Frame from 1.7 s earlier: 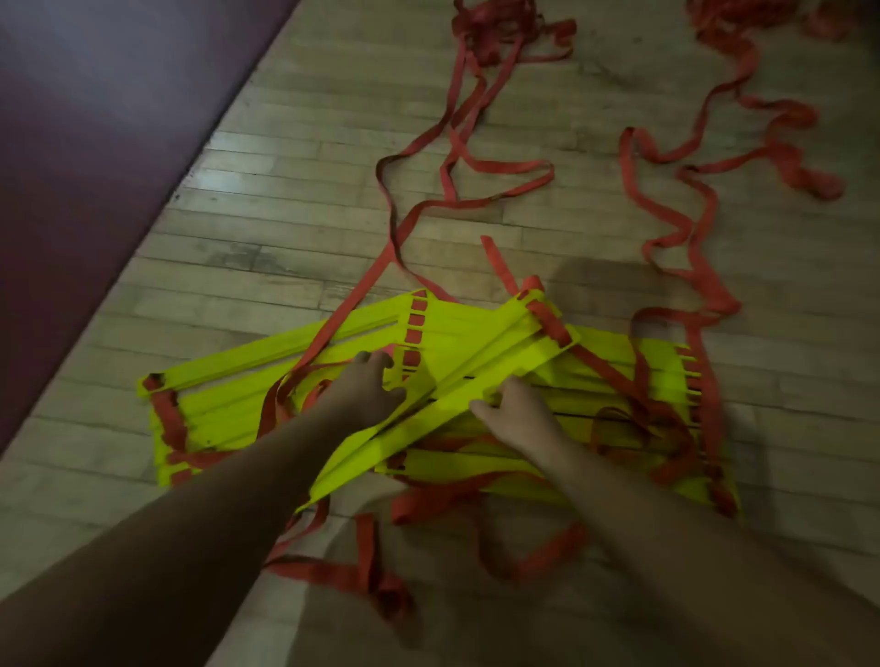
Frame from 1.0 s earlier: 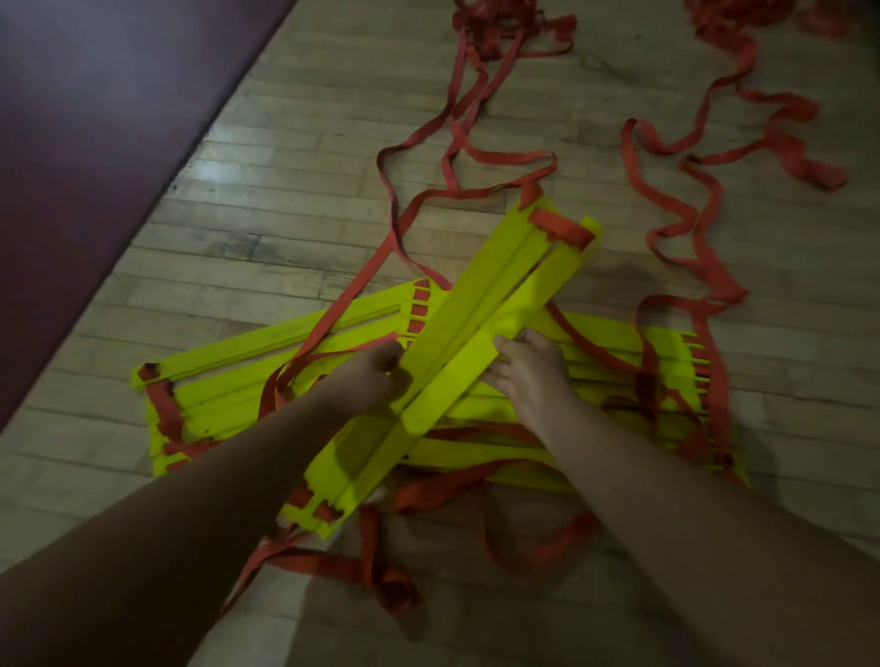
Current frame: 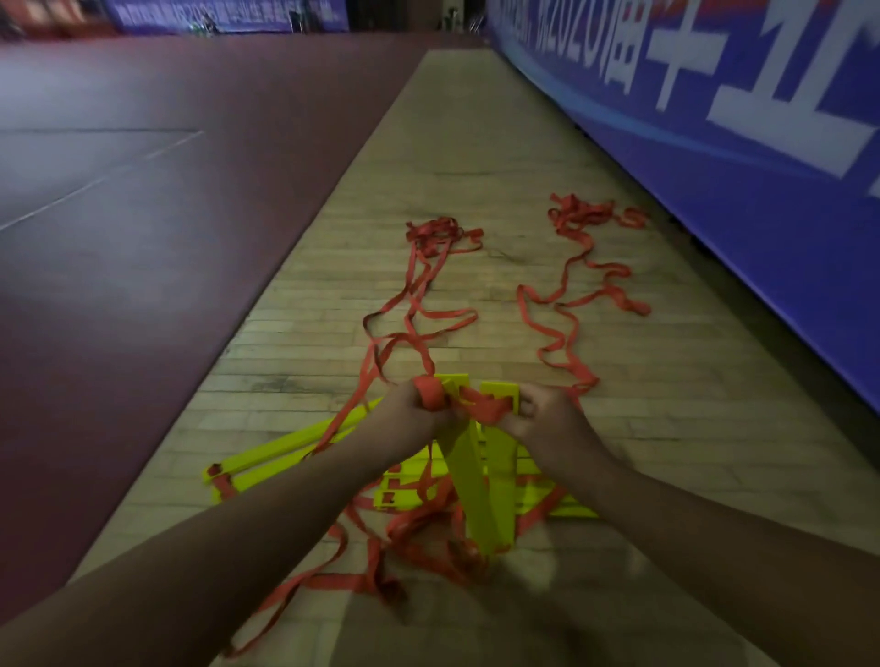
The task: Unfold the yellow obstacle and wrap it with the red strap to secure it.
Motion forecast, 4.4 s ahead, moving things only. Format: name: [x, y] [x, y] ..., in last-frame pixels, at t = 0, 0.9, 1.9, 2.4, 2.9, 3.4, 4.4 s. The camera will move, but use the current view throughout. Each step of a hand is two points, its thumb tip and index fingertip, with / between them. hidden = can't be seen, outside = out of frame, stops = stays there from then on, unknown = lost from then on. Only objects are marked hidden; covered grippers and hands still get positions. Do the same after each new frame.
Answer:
yellow ladder slats with red strap: [481, 461] [507, 504] [488, 498] [436, 476] [437, 501] [401, 385] [413, 488]
left hand: [462, 417]/[466, 404] [454, 394]/[455, 393] [425, 363]/[421, 365] [395, 349]/[375, 363] [352, 386]/[361, 387] [330, 220]/[336, 213] [339, 276]/[349, 256]
right hand: [483, 416]/[476, 398] [518, 408]/[510, 399] [467, 386]/[462, 414] [523, 401]/[514, 393] [552, 423]/[541, 413] [559, 434]/[563, 426] [396, 492]/[384, 452]

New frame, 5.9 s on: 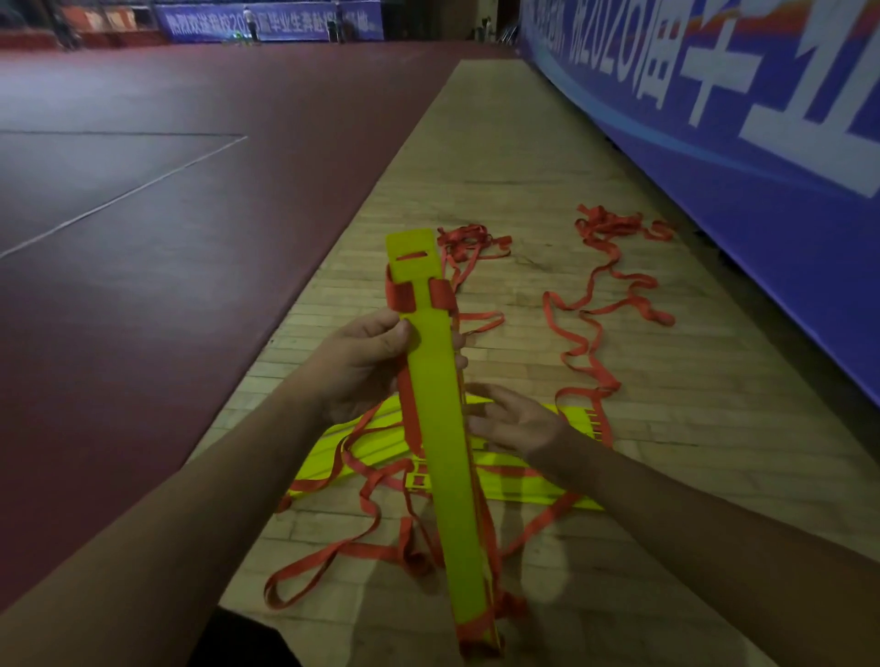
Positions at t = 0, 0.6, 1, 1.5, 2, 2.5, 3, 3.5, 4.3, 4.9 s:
yellow ladder slats with red strap: [444, 440] [488, 406] [475, 422] [468, 413] [471, 423] [485, 410] [509, 400] [586, 336] [546, 446] [528, 413]
left hand: [424, 327]/[453, 330] [443, 341]/[438, 312] [457, 329]/[452, 324] [445, 304]/[439, 309] [445, 316]/[450, 309] [423, 303]/[433, 299] [402, 283]/[457, 314] [545, 529]/[555, 480] [464, 449]/[464, 435] [445, 389]/[442, 370]
right hand: [460, 424]/[455, 401] [480, 381]/[466, 389] [466, 379]/[443, 359] [479, 361]/[496, 391] [487, 356]/[469, 357] [481, 365]/[455, 361] [500, 372]/[494, 368] [597, 296]/[596, 296] [521, 453]/[501, 424] [525, 422]/[530, 420]

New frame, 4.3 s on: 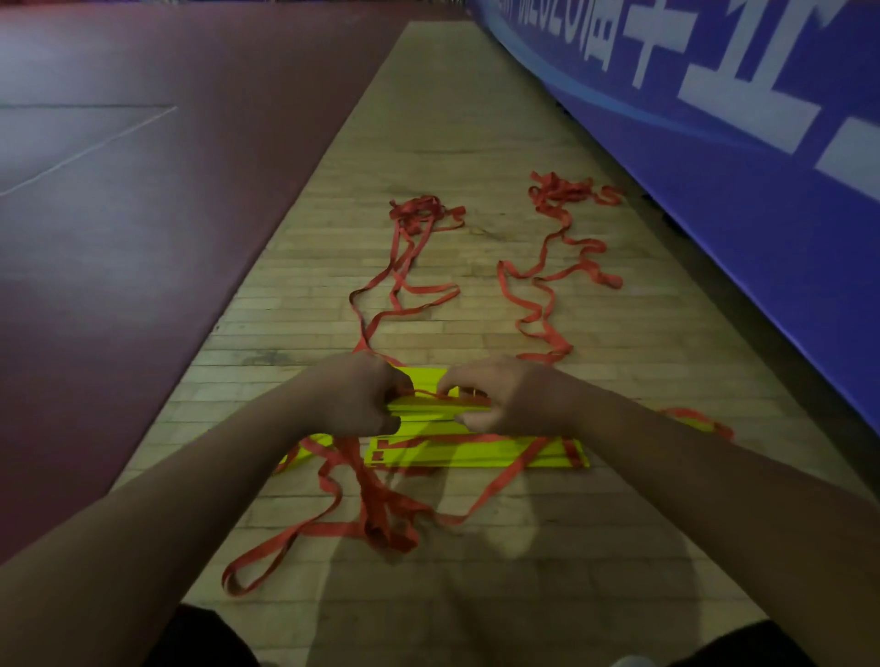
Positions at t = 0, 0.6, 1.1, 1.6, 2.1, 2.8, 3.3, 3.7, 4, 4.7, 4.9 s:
yellow ladder slats with red strap: [481, 408] [459, 376] [460, 401] [454, 410] [451, 401] [431, 393] [442, 378] [450, 376] [407, 382] [411, 375] [404, 377]
left hand: [400, 418]/[400, 404] [366, 358]/[371, 340] [358, 282]/[366, 292] [370, 287]/[381, 311] [366, 287]/[379, 293] [383, 288]/[384, 294] [393, 276]/[389, 287] [404, 274]/[399, 294] [342, 249]/[369, 276] [360, 257]/[361, 289] [343, 269]/[364, 269]
right hand: [457, 417]/[438, 390] [459, 387]/[461, 384] [436, 325]/[422, 351] [416, 364]/[411, 348] [417, 321]/[401, 366] [400, 351]/[402, 342] [410, 338]/[430, 340] [408, 338]/[435, 335] [419, 368]/[412, 362] [388, 354]/[414, 354] [398, 343]/[394, 344]

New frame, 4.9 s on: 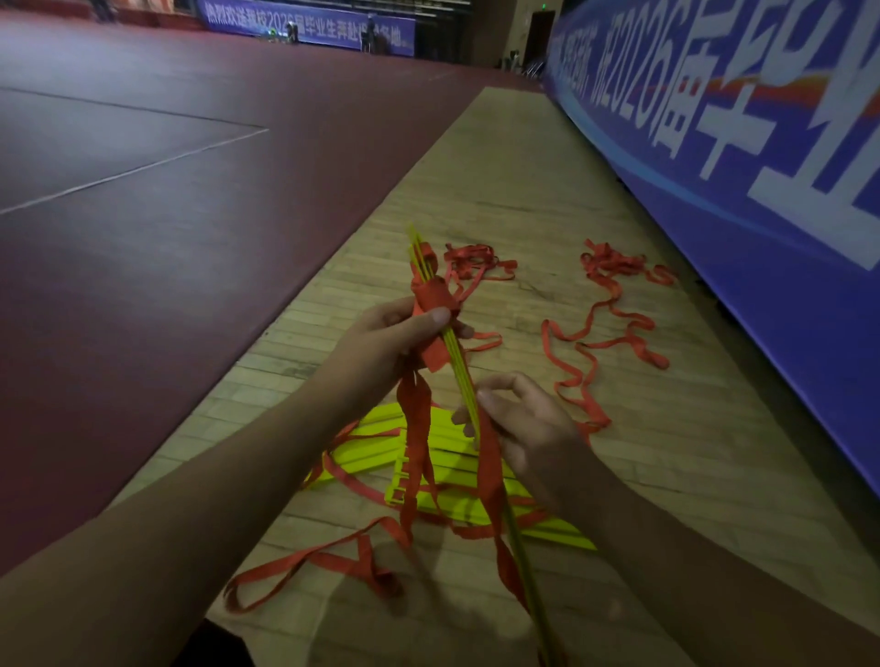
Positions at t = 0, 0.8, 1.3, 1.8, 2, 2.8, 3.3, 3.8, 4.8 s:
yellow ladder slats with red strap: [481, 433] [503, 417] [515, 427] [508, 414] [499, 421] [507, 414] [495, 416] [507, 415] [496, 419]
left hand: [446, 319]/[460, 320] [495, 332]/[478, 343] [476, 334]/[484, 341] [501, 330]/[487, 335] [471, 328]/[477, 321] [509, 357]/[490, 359] [464, 327]/[467, 337] [496, 346]/[476, 357] [478, 339]/[469, 368]
right hand: [481, 398]/[473, 396] [475, 392]/[491, 390] [483, 407]/[490, 397] [483, 399]/[502, 394] [504, 392]/[483, 387] [490, 393]/[511, 394] [503, 390]/[469, 380] [487, 398]/[482, 398] [477, 416]/[470, 404]

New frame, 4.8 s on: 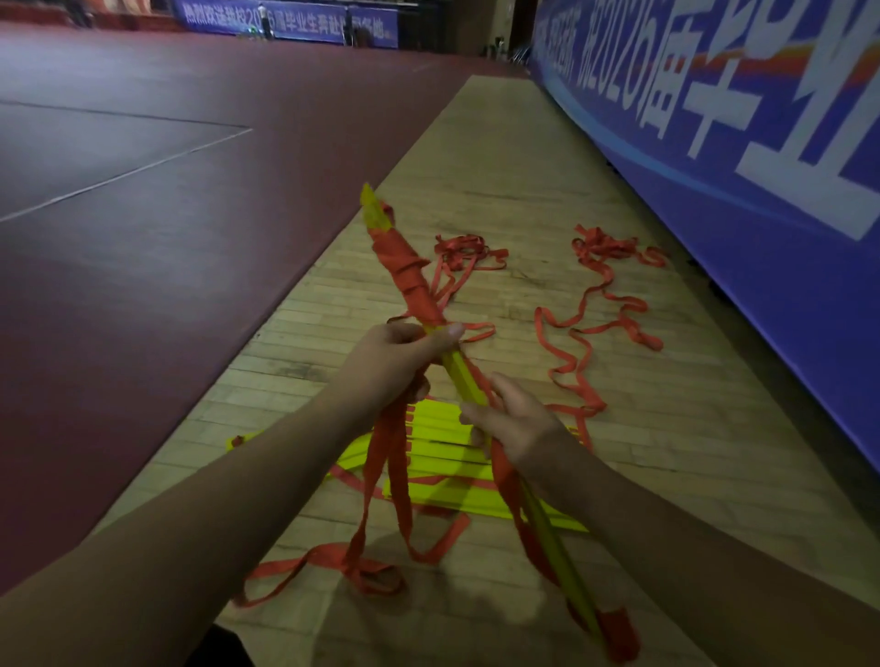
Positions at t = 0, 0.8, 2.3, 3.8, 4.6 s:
yellow ladder slats with red strap: [478, 406] [479, 398] [476, 386] [486, 401] [477, 363]
left hand: [456, 326]/[450, 357] [460, 324]/[455, 355] [457, 344]/[466, 339] [453, 331]/[451, 362] [488, 345]/[473, 358]
right hand: [459, 404]/[452, 393] [473, 378]/[478, 396] [485, 393]/[467, 399] [473, 405]/[498, 399] [465, 398]/[490, 393]

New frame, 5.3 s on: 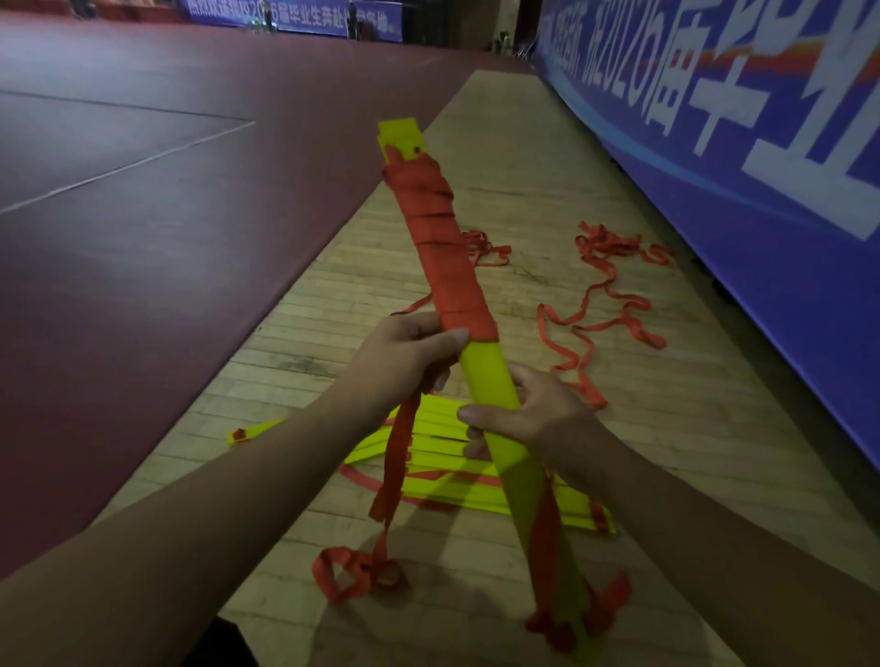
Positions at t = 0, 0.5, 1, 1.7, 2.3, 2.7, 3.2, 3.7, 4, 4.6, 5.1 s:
yellow ladder slats with red strap: [488, 378] [462, 359] [468, 350] [485, 353] [478, 372] [450, 319] [482, 327] [464, 301] [478, 329] [460, 307] [442, 285]
left hand: [470, 334]/[462, 356] [458, 319]/[453, 340] [453, 314]/[446, 345] [484, 343]/[470, 349] [467, 342]/[456, 368] [468, 356]/[476, 330] [472, 341]/[461, 357] [455, 318]/[465, 340] [477, 330]/[471, 347] [477, 327]/[468, 338] [448, 328]/[465, 322]
right hand: [457, 414]/[461, 386] [476, 381]/[482, 383] [470, 390]/[484, 396] [463, 404]/[493, 393] [467, 397]/[500, 392] [468, 406]/[449, 400] [468, 392]/[486, 379] [484, 382]/[474, 371] [465, 397]/[475, 377] [472, 385]/[491, 386] [457, 392]/[473, 376]

